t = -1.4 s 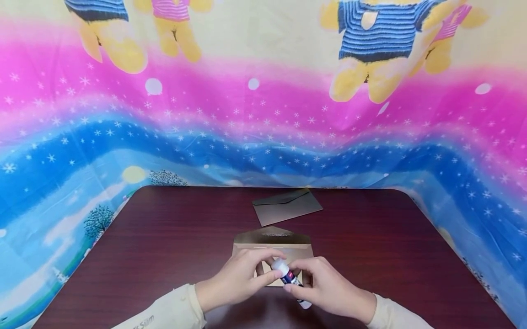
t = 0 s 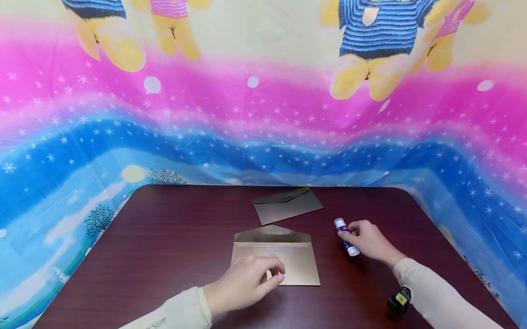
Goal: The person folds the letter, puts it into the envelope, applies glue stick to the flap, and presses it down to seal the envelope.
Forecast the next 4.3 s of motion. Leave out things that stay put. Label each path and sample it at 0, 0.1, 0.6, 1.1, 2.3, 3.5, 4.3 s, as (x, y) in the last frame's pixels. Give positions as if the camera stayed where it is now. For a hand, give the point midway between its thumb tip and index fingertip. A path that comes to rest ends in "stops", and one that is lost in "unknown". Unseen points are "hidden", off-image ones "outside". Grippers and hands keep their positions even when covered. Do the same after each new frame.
glue stick: (347, 237) (349, 236) (362, 234) (366, 234) stops
left hand: (285, 278) (285, 278) (284, 281) (285, 284) (279, 276) (248, 242) (252, 244)
right hand: (344, 236) (347, 235) (363, 236) (367, 236) (364, 219) (317, 239) (302, 245)

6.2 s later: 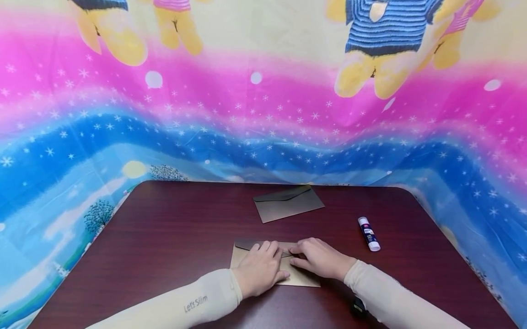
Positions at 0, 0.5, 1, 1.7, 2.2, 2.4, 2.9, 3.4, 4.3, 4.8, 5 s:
left hand: (288, 264) (279, 265) (268, 263) (254, 262) (256, 258) (258, 260) (257, 261) (257, 260) (257, 260) (264, 269) (266, 283)
right hand: (292, 257) (294, 256) (294, 255) (294, 255) (292, 255) (291, 258) (268, 266) (279, 267) (309, 264) (304, 269) (302, 283)

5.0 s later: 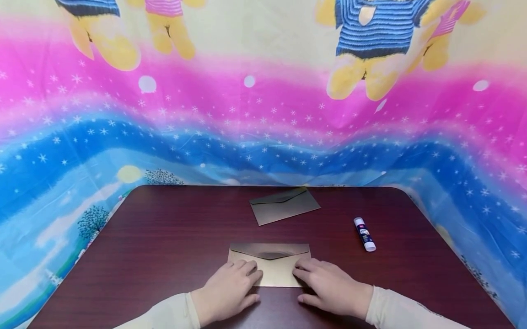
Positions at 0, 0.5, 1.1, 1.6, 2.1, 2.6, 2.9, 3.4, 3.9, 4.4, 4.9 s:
gold envelope: (269, 264) (258, 264) (241, 256) (223, 250) (218, 236) (218, 225) (218, 218) (221, 209) (223, 205) stops
left hand: (262, 286) (249, 288) (232, 279) (215, 270) (214, 257) (214, 243) (215, 238) (217, 228) (218, 220) (221, 216) (236, 216)
right hand: (298, 285) (290, 288) (270, 280) (249, 272) (241, 253) (239, 241) (238, 235) (238, 227) unknown

